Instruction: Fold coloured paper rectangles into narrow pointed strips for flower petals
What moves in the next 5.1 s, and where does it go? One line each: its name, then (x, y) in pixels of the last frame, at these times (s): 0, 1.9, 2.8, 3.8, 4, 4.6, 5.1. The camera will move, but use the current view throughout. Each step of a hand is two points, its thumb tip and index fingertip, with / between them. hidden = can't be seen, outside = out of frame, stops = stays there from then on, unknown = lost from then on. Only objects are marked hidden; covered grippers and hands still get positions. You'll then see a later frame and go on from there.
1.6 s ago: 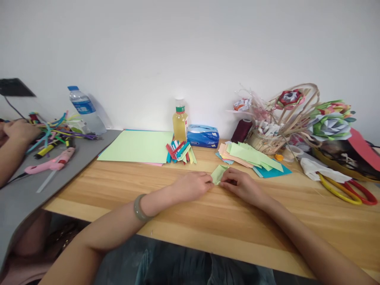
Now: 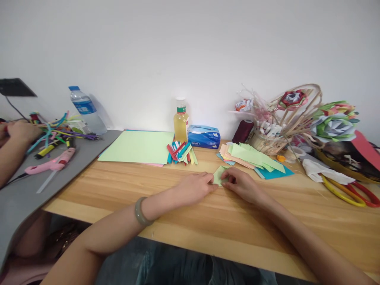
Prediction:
light green folded paper: (219, 176) (224, 197) (224, 198) (224, 199) (224, 199) (224, 199) (220, 180)
left hand: (213, 190)/(216, 187) (214, 189)/(212, 190) (213, 189)/(213, 189) (214, 190)/(215, 189) (216, 189)/(217, 189) (213, 190)/(219, 189) (212, 185)/(207, 183)
right hand: (224, 182)/(222, 180) (226, 180)/(222, 177) (225, 186)/(219, 187) (228, 187)/(218, 189) (229, 187)/(214, 181) (235, 188)/(220, 187) (237, 191)/(229, 187)

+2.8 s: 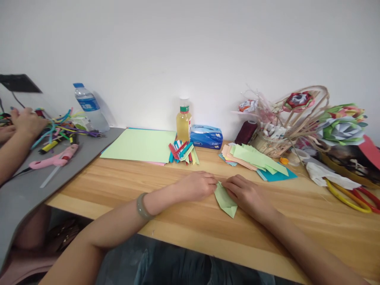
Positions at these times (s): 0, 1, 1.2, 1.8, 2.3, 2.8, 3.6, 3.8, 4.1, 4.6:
light green folded paper: (226, 199) (226, 200) (225, 200) (225, 200) (222, 181) stops
left hand: (215, 190)/(214, 190) (216, 191)/(216, 190) (217, 190)/(218, 190) (214, 190)/(220, 189) (214, 186)/(208, 184) (214, 183)/(208, 185) (214, 184)/(213, 183) (214, 183)/(213, 184) (214, 182)/(213, 183) (212, 179)/(211, 182)
right hand: (227, 187)/(221, 187) (230, 188)/(220, 189) (230, 188)/(216, 182) (237, 190)/(221, 188) (239, 192)/(230, 188) (235, 189)/(233, 187) (233, 185)/(232, 187) (232, 186)/(234, 188) (233, 183)/(234, 188) (233, 180)/(235, 186)

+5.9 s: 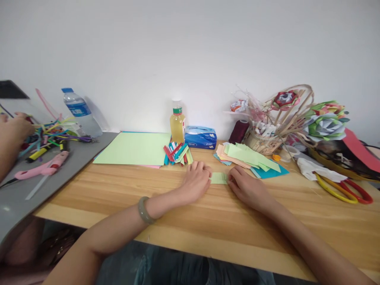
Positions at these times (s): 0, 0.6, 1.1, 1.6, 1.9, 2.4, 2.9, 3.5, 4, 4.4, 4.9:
light green folded paper: (218, 178) (217, 178) (217, 179) (220, 189) (218, 190) (215, 186) (216, 185) stops
left hand: (209, 179)/(209, 176) (205, 186)/(204, 185) (202, 181)/(202, 181) unknown
right hand: (231, 179)/(230, 181) (237, 184)/(226, 188) (239, 188)/(229, 193) (231, 183)/(220, 180) (232, 187)/(221, 186) (228, 188)/(221, 183) (230, 187)/(226, 188) (227, 185)/(226, 188) (225, 183)/(226, 186) stops

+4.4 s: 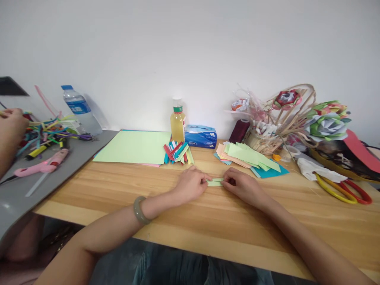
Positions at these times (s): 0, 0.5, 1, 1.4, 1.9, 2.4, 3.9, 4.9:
left hand: (206, 183)/(212, 180) (207, 186)/(206, 187) (205, 191)/(208, 187) (204, 191)/(203, 191) (208, 190)/(206, 190) (207, 190)/(206, 191) (200, 191)/(213, 189) (202, 189)/(207, 190)
right hand: (225, 182)/(226, 185) (225, 182)/(227, 185) (224, 181)/(227, 185) (224, 182)/(226, 185) (224, 182)/(227, 185) (225, 182)/(227, 185) (215, 213)/(210, 180) (223, 209)/(220, 177)

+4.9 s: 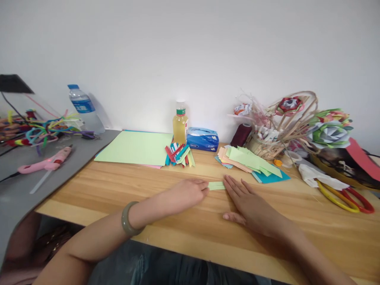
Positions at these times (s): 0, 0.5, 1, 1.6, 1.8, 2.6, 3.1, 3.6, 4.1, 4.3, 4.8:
left hand: (203, 192)/(208, 194) (208, 192)/(207, 194) (211, 193)/(206, 195) (207, 188)/(203, 191) (208, 188)/(204, 190) (204, 185)/(204, 185) (205, 190)/(207, 188) (205, 190)/(207, 188) (205, 186)/(207, 187) (207, 185)/(207, 186) (212, 184)/(208, 184)
right hand: (223, 214)/(221, 181) (226, 187)/(221, 188) (224, 190)/(219, 188) (220, 188)/(219, 191) (220, 188)/(219, 192) (222, 188)/(222, 189) (224, 189)/(227, 192) (225, 187)/(229, 190) (224, 190)/(224, 183) (223, 189)/(218, 186) (228, 188)/(227, 197)

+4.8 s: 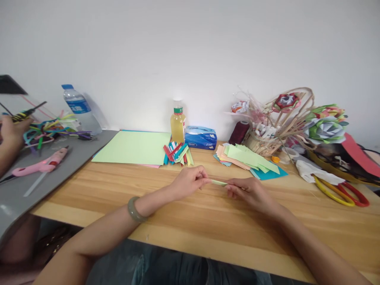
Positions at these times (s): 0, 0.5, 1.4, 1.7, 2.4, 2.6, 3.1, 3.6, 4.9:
light green folded paper: (218, 183) (213, 189) (222, 181) (213, 185) (218, 185) (219, 183) (207, 159) (181, 152) (181, 152)
light green paper rectangle: hidden hidden hidden hidden hidden hidden hidden (247, 154) (213, 181)
left hand: (210, 182)/(206, 182) (217, 193)/(212, 195) (201, 168)/(197, 173) (215, 187)/(213, 183) (209, 188)/(198, 197) (208, 184)/(198, 193) (197, 163)/(192, 172) (173, 139)/(168, 152) (205, 185)/(205, 186)
right hand: (226, 186)/(226, 195) (220, 193)/(214, 198) (228, 185)/(231, 197) (220, 187)/(222, 199) (229, 189)/(236, 198) (230, 186)/(234, 197) (240, 172)/(243, 181) (252, 161)/(249, 162) (223, 186)/(220, 187)

